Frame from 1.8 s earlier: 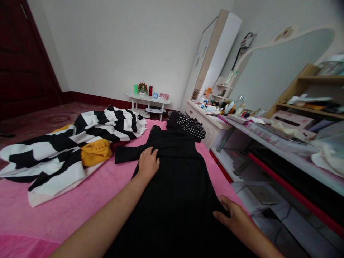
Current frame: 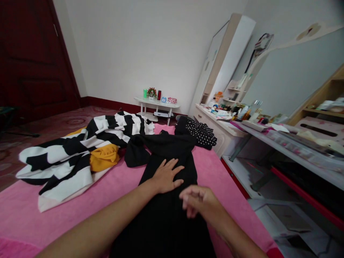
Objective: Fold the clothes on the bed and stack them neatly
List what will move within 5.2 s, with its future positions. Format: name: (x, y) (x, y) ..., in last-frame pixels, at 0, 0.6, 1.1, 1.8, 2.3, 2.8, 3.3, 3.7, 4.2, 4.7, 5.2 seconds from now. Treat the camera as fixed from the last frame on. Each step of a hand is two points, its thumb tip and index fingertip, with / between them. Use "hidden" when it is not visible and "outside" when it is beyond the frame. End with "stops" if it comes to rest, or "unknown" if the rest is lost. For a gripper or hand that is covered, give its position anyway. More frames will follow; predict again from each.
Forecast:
black long-sleeved top with gold neckline: (167, 197) (167, 185) (164, 181) (172, 175) (172, 173) (169, 174) (170, 184) (167, 198) (160, 197) (162, 193) (163, 193)
left hand: (183, 180)/(185, 167) (172, 158)/(176, 155) (171, 140)/(169, 140) (169, 142)/(166, 140) (161, 137)/(160, 137) (168, 141)/(171, 140) (172, 148)/(172, 141) (168, 162)/(167, 153) (131, 153)/(133, 148) (140, 154)/(135, 155) (110, 113)/(113, 111)
right hand: (183, 196)/(180, 197) (182, 157)/(178, 150) (184, 156)/(182, 149) (192, 137)/(184, 133) (190, 135)/(191, 137) (179, 141)/(178, 136) (176, 147)/(178, 143) (181, 157)/(183, 152) (178, 163)/(180, 156) stops

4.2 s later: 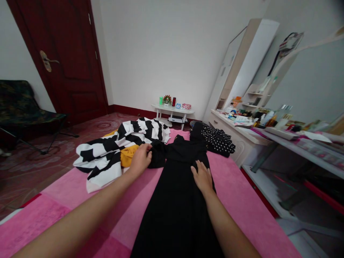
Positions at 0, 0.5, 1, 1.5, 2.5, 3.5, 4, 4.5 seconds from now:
black long-sleeved top with gold neckline: (177, 197) (179, 194) (180, 193) (186, 182) (190, 186) (188, 194) (186, 212) (186, 213)
left hand: (152, 154)/(154, 150) (159, 155)/(155, 156) (138, 119)/(139, 118) (216, 250)/(217, 235) (197, 180)/(202, 175) (200, 181)/(193, 162) (193, 188)/(191, 174) (184, 192)/(188, 184)
right hand: (194, 167)/(196, 161) (194, 168)/(197, 161) (195, 167)/(197, 162) (206, 164)/(199, 162) (202, 149)/(202, 150) (200, 155)/(200, 148) (205, 183)/(201, 173) (198, 209)/(191, 194)

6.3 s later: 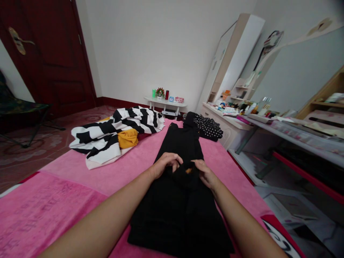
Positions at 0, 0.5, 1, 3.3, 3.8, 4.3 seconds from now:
black long-sleeved top with gold neckline: (180, 185) (179, 186) (180, 187) (183, 172) (183, 160) (183, 147)
left hand: (178, 156)/(182, 164) (181, 163)/(183, 162) (181, 175)/(186, 169) (168, 143)/(163, 138) unknown
right hand: (194, 160)/(188, 168) (187, 181)/(185, 182) (183, 173)/(184, 176) unknown

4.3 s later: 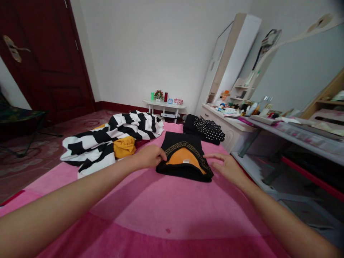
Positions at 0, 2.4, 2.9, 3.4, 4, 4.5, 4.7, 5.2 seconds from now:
black long-sleeved top with gold neckline: (183, 156) (197, 153) (201, 116) (202, 124) (199, 125) (203, 125) stops
left hand: (159, 161)/(171, 160) (165, 147)/(170, 146) (178, 154)/(184, 155) (179, 156)/(184, 156) (178, 156)/(184, 155) (168, 150)/(167, 143) (165, 150)/(162, 143) (163, 146)/(160, 142)
right hand: (213, 166)/(203, 158) (201, 151)/(198, 146) (211, 121)/(207, 113) (202, 105)/(208, 100) (184, 118)/(186, 112) (184, 116)/(187, 112) (187, 118)/(190, 116) (181, 126)/(183, 121)

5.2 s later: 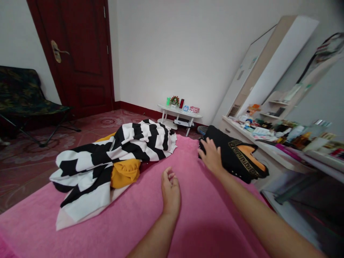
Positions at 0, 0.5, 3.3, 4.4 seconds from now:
black and white striped top: (109, 157) (109, 157) (169, 198) (173, 226)
right hand: (201, 150)/(203, 142) (183, 195)/(184, 181) (225, 190)/(225, 188) (193, 189)/(191, 179)

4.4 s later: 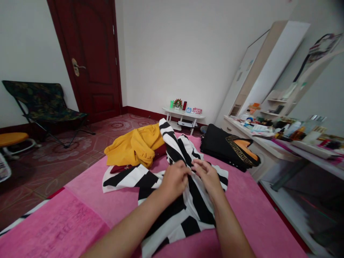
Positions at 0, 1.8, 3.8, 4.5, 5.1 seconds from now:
black and white striped top: (180, 186) (217, 166) (196, 195) (198, 203) (192, 202)
left hand: (185, 178)/(192, 177) (189, 110)/(189, 97) (134, 140)/(136, 131) (154, 227)/(175, 228) (165, 220)/(177, 224)
right hand: (193, 165)/(192, 161) (297, 153)/(321, 144) outside (272, 208)/(272, 211) outside/(219, 234)

